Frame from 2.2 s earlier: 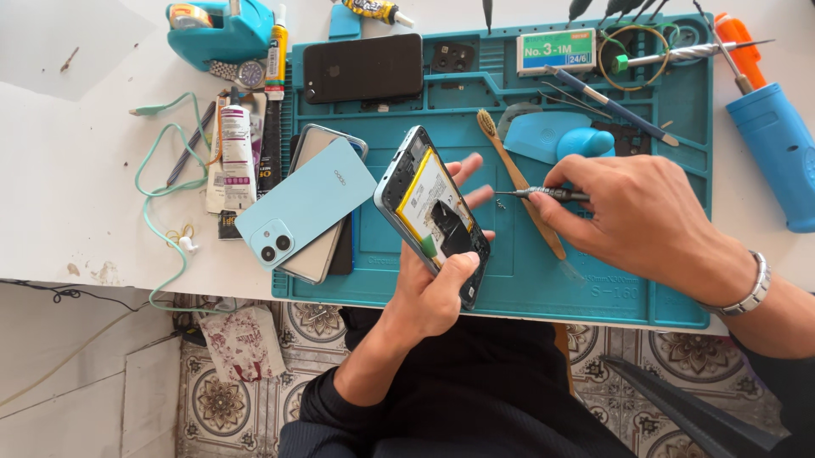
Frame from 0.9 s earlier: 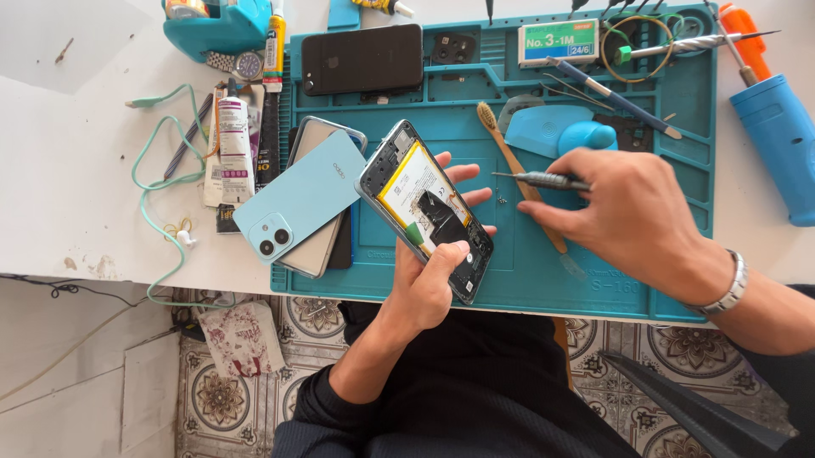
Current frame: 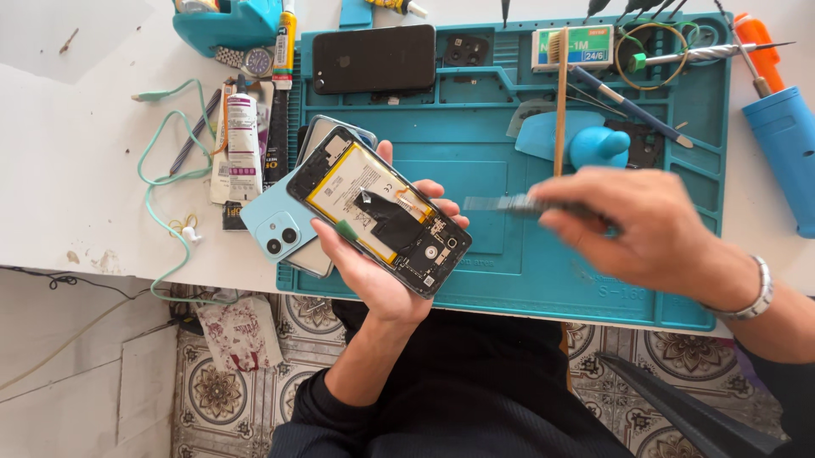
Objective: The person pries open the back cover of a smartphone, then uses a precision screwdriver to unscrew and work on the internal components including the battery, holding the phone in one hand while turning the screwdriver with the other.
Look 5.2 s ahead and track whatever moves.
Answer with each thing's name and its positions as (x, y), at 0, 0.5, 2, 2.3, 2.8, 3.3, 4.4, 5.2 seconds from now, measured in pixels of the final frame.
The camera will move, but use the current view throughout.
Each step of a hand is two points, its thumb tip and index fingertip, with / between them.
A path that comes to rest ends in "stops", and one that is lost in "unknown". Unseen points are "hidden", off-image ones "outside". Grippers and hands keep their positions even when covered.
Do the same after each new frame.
opened smartphone with exposed battery: (379, 211) (377, 208) (398, 216) (404, 213) (405, 214) (402, 213) (394, 215) (409, 212)
gray precision screwdriver: (535, 205) (520, 232) (522, 236) (524, 234) (530, 233) (526, 235) (534, 210) (687, 83)
dark blue pry tool: (630, 106) (630, 106) (630, 106) (630, 106) (630, 106) (630, 106) (630, 106) (643, 59)
left hand: (306, 220)/(382, 145) (307, 222)/(381, 143) (346, 250)/(400, 153) (350, 244)/(409, 151) (351, 243)/(411, 150) (347, 245)/(409, 151) (332, 237)/(399, 151) (348, 232)/(415, 148)
right hand: (547, 223)/(539, 196) (517, 250)/(515, 227) (518, 258)/(516, 196) (525, 257)/(521, 195) (525, 263)/(525, 204) (528, 257)/(520, 218) (542, 230)/(548, 197) (670, 91)/(684, 91)

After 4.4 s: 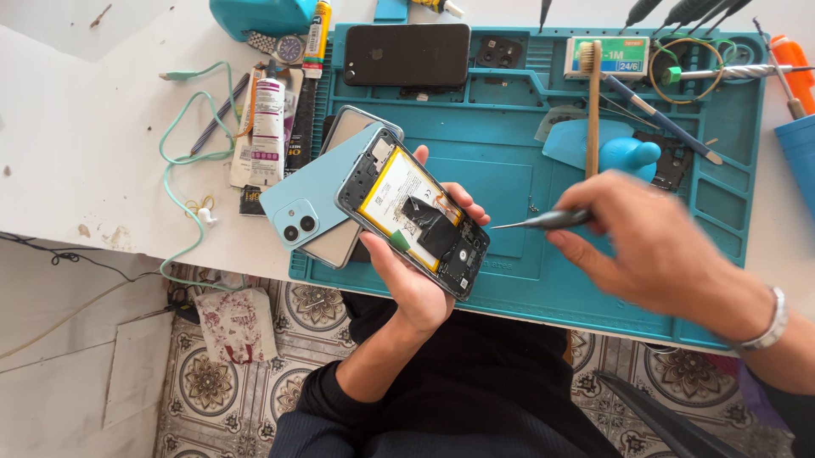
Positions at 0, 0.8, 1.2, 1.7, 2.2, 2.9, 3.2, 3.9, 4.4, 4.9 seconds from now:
opened smartphone with exposed battery: (414, 214) (429, 212) (399, 212) (407, 220) (419, 222) (411, 219) (414, 216) (430, 213) stops
gray precision screwdriver: (554, 220) (716, 104) (576, 201) (558, 236) (547, 242) (551, 261) (526, 227) (515, 218) (505, 210) (489, 194)
dark blue pry tool: (662, 120) (676, 76) (546, 199) (532, 232) (527, 236) (547, 246) (546, 236) (533, 231) (513, 220) (501, 208)
left hand: (352, 231)/(422, 151) (369, 226)/(439, 150) (352, 252)/(382, 159) (444, 242)/(405, 164) (460, 249)/(421, 166) (447, 244)/(414, 161) (448, 238)/(418, 160) (451, 230)/(449, 171) (452, 224)/(450, 167) (446, 232)/(447, 179)
right hand: (560, 240)/(569, 207) (698, 111)/(712, 113) (589, 229)/(601, 212) (566, 257)/(559, 225) (561, 262)/(552, 231) (562, 272)/(538, 254) (523, 249)/(534, 234) (506, 256)/(510, 233) (499, 245)/(499, 224) (475, 232)/(498, 215)

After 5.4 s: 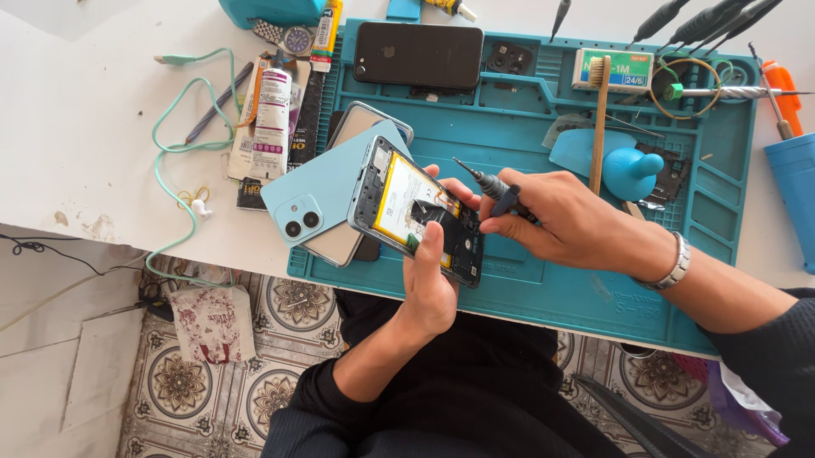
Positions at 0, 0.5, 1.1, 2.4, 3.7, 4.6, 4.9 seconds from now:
opened smartphone with exposed battery: (416, 211) (418, 213) (389, 220) (412, 206) (381, 225) stops
gray precision screwdriver: (497, 191) (497, 164) (488, 197) (551, 182) (500, 265) (501, 266) (486, 266)
dark blue pry tool: hidden hidden (500, 213) (543, 198) (654, 125) stops
left hand: (434, 226)/(435, 172) (434, 230)/(431, 173) (376, 226)/(395, 173) (405, 212)/(425, 161) (353, 228)/(396, 176) (358, 229)/(396, 176) (375, 236)/(402, 180)
right hand: (482, 234)/(496, 216) (471, 203)/(492, 195) (490, 228)/(509, 217) (553, 207)/(554, 183) (511, 282)/(510, 252) (505, 279)/(524, 260) (516, 270)/(497, 251)

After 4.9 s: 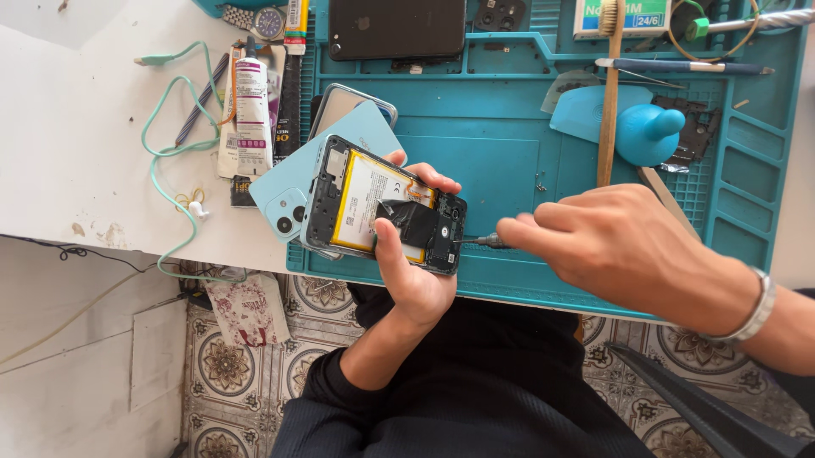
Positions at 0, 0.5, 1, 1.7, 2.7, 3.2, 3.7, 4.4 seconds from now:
opened smartphone with exposed battery: (386, 206) (385, 207) (385, 208) (417, 206) (437, 183) (468, 181) (397, 195) (382, 205)
gray precision screwdriver: (499, 240) (522, 237) (520, 234) (588, 160) (601, 143) (603, 141) (557, 195) (518, 245)
left hand: (375, 219)/(403, 156) (376, 220)/(399, 156) (379, 220)/(399, 156) (406, 218)/(446, 159) (428, 179)/(462, 133) (453, 167)/(494, 139) (403, 192)/(406, 140) (390, 194)/(380, 149)
right hand: (532, 243)/(510, 224) (529, 260)/(519, 186) (544, 259)/(525, 187) (596, 182)/(608, 150) (603, 166)/(625, 138) (607, 165)/(630, 133) (565, 221)/(572, 192) (521, 267)/(525, 237)

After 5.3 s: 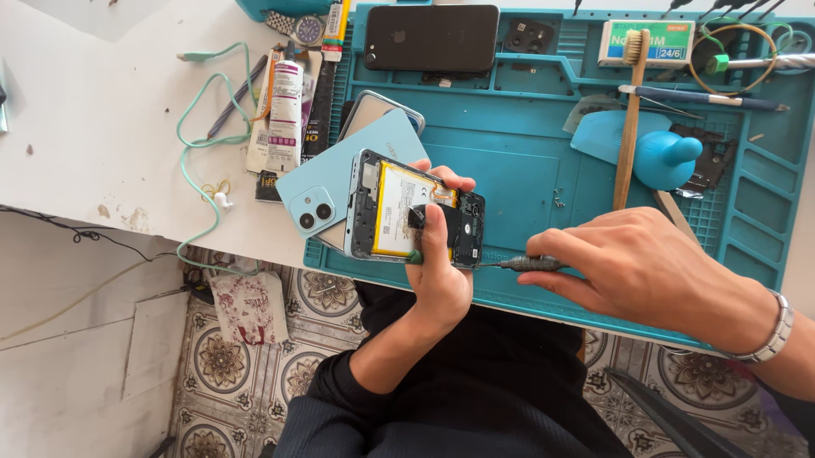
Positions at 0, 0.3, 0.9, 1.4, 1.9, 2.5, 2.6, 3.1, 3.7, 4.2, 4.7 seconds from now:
opened smartphone with exposed battery: (415, 211) (411, 208) (408, 205) (395, 214) (396, 214) (398, 214) (399, 213) (418, 197) (578, 77) (598, 75) (548, 62)
gray precision screwdriver: (532, 263) (518, 269) (532, 270) (521, 276) (506, 280) (529, 281) (533, 281) (544, 268) (610, 212) (608, 218) (577, 202)
left hand: (431, 207)/(427, 166) (431, 207)/(427, 166) (360, 256)/(413, 164) (344, 258)/(414, 177) (343, 260)/(417, 182) (348, 259)/(419, 179) (350, 258)/(419, 177) (380, 232)/(437, 156) (546, 55)/(606, 73) (569, 23)/(645, 59) outside/(602, 26)
right hand: (528, 286)/(542, 255) (533, 289)/(540, 263) (532, 292)/(548, 262) (543, 280)/(543, 264) (532, 297)/(519, 271) (519, 306)/(529, 227) (532, 309)/(528, 225) (544, 304)/(545, 208) (608, 232)/(612, 204) (599, 228)/(606, 205) (569, 209)/(581, 190)

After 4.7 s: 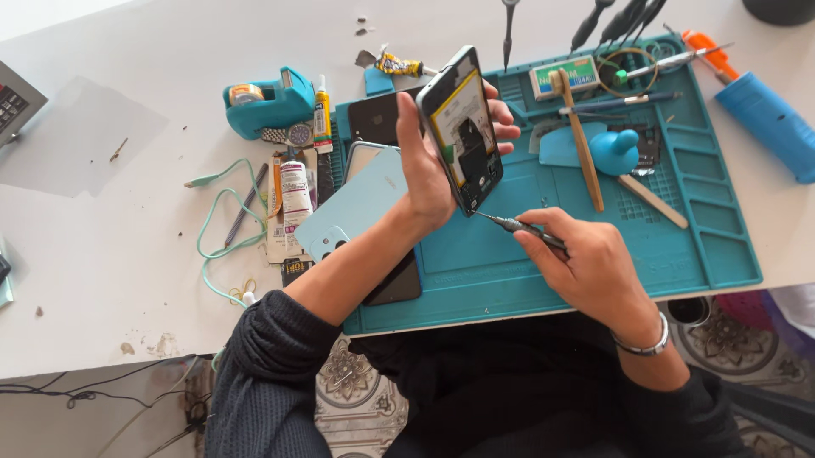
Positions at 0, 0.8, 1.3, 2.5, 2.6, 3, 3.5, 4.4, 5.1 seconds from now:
opened smartphone with exposed battery: (461, 131) (457, 140) (456, 138) (455, 136) (455, 136) (458, 142) (464, 141) (467, 146) (462, 148)
left hand: (394, 101)/(491, 96) (389, 111)/(484, 113) (390, 110)/(487, 110) (386, 106)/(483, 108) (385, 108)/(483, 108) (391, 121)/(485, 114) (400, 123)/(491, 114) (409, 138)/(499, 119) (399, 144)/(487, 124)
right hand: (520, 237)/(524, 218) (512, 242)/(519, 226) (511, 241)/(519, 225) (514, 240)/(521, 226) (511, 240)/(520, 224) (508, 243)/(534, 200) (522, 245)/(551, 196) (515, 235)/(525, 215) (522, 239)/(544, 191)

